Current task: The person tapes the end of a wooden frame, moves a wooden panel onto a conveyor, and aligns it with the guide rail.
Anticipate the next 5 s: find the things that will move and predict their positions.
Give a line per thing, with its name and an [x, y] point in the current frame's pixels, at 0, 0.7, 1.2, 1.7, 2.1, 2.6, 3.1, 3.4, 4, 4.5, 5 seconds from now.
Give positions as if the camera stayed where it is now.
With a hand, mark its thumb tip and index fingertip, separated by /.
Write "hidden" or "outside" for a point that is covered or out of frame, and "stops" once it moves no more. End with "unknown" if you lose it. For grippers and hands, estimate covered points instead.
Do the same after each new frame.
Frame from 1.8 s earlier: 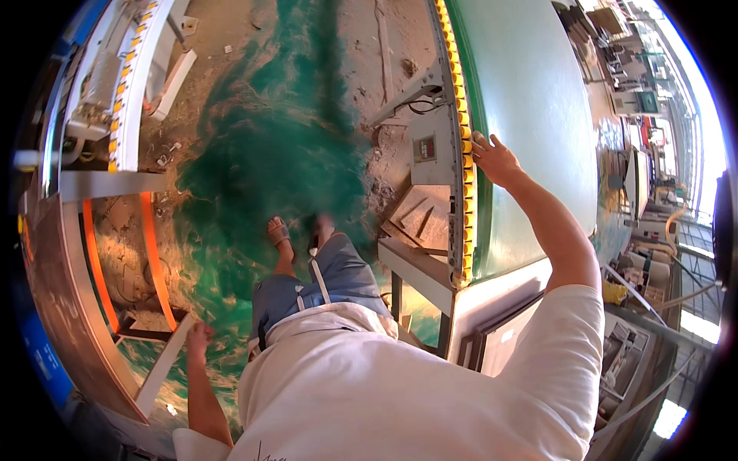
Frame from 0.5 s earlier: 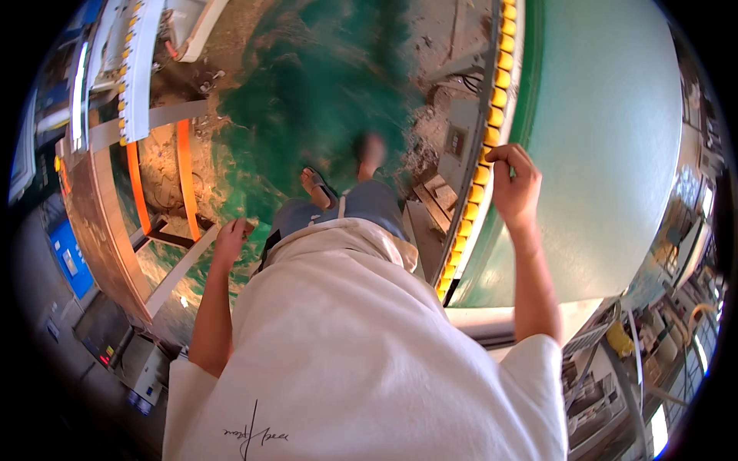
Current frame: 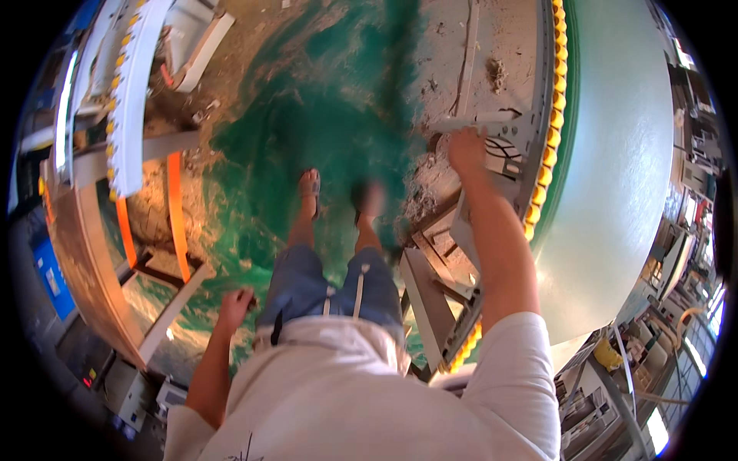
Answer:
small metal hex key: hidden hidden hidden hidden hidden [404, 282] [507, 298] [506, 296] [501, 300] stops
left hand: [251, 289]/[253, 301] [251, 302]/[257, 311] [233, 243]/[231, 251] [274, 193]/[271, 197] [298, 251]/[298, 249] [409, 284]/[418, 275] [511, 295]/[519, 293] [507, 293]/[512, 292] stops
right hand: [453, 145]/[457, 137] [492, 124]/[495, 119] [379, 227]/[378, 218] [365, 374]/[367, 370] [416, 399]/[417, 394] [468, 401]/[473, 403] stops

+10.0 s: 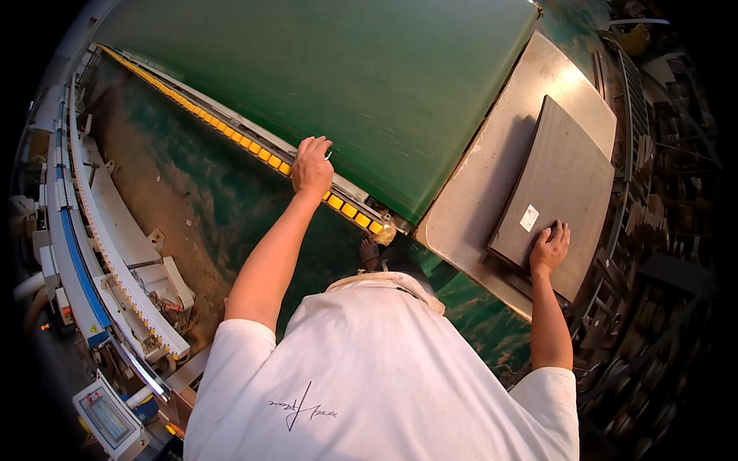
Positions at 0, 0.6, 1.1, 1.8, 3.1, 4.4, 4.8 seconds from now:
left hand: [320, 155]/[327, 142] [322, 155]/[329, 141] [324, 156]/[332, 142] [315, 162]/[322, 149] [314, 163]/[315, 154] [322, 153]/[326, 142] [314, 153]/[318, 142]
right hand: [549, 228]/[560, 221] [550, 229]/[561, 221] [550, 226]/[562, 218] [419, 125]/[430, 99] [405, 97]/[416, 72] [438, 154]/[445, 133] [462, 299]/[463, 288]

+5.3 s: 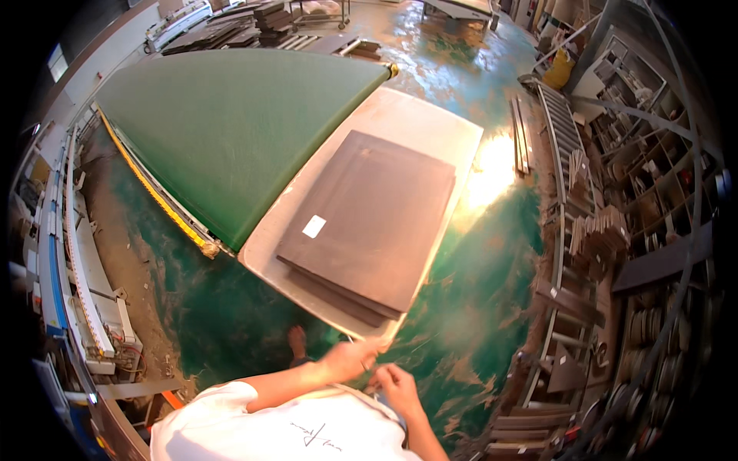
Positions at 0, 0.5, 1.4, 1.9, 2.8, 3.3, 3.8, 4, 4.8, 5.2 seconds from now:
small metal hex key: [375, 366] [485, 327] [528, 145] [485, 81] [378, 67] [376, 68] [374, 69] [371, 70] [344, 59] [347, 64]
left hand: [372, 358]/[387, 339] [483, 332]/[502, 308] [523, 143]/[519, 145] [415, 118]/[406, 117] [422, 128]/[420, 133] stops
right hand: [379, 369]/[374, 373] [487, 332]/[488, 334] [534, 142]/[537, 150] [489, 78]/[489, 85] [381, 64]/[382, 67] [377, 65]/[380, 67] [375, 68]/[376, 67] [371, 69]/[370, 68] [344, 54]/[345, 57] [347, 59]/[350, 64]

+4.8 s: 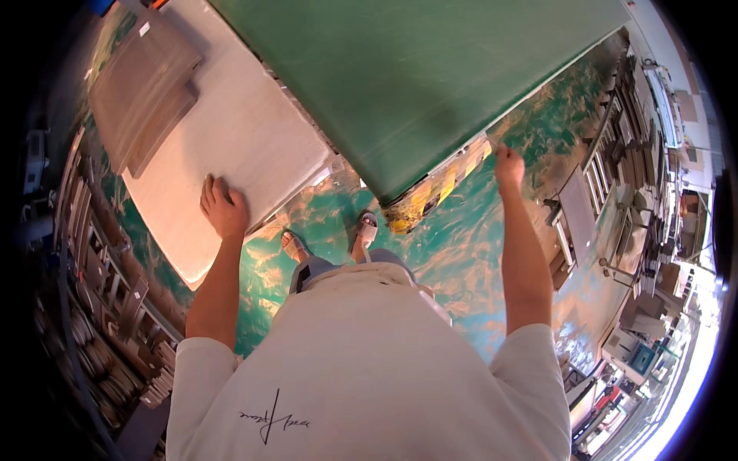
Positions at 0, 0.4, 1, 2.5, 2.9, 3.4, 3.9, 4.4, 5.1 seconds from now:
small metal hex key: [494, 143] [477, 142] [475, 144] [473, 145] [472, 146] stops
right hand: [503, 142]/[502, 151] [488, 144]/[479, 153] [481, 148]/[471, 157] [482, 147]/[472, 156] [481, 147]/[470, 157] [477, 151]/[465, 159] stops

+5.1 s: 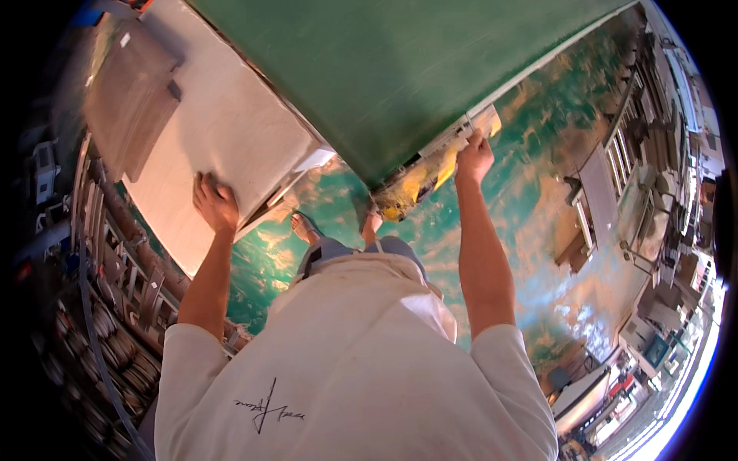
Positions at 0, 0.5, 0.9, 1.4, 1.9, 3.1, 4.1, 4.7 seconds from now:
small metal hex key: [470, 122] [477, 177] [479, 219] [468, 239] [458, 256] [445, 266] [444, 263] [453, 254]
right hand: [478, 129]/[468, 137] [484, 159]/[473, 168] [485, 207]/[476, 217] [456, 262]/[454, 271] [463, 256]/[458, 266] [449, 269]/[445, 275] [449, 266]/[444, 273] [453, 256]/[448, 261]

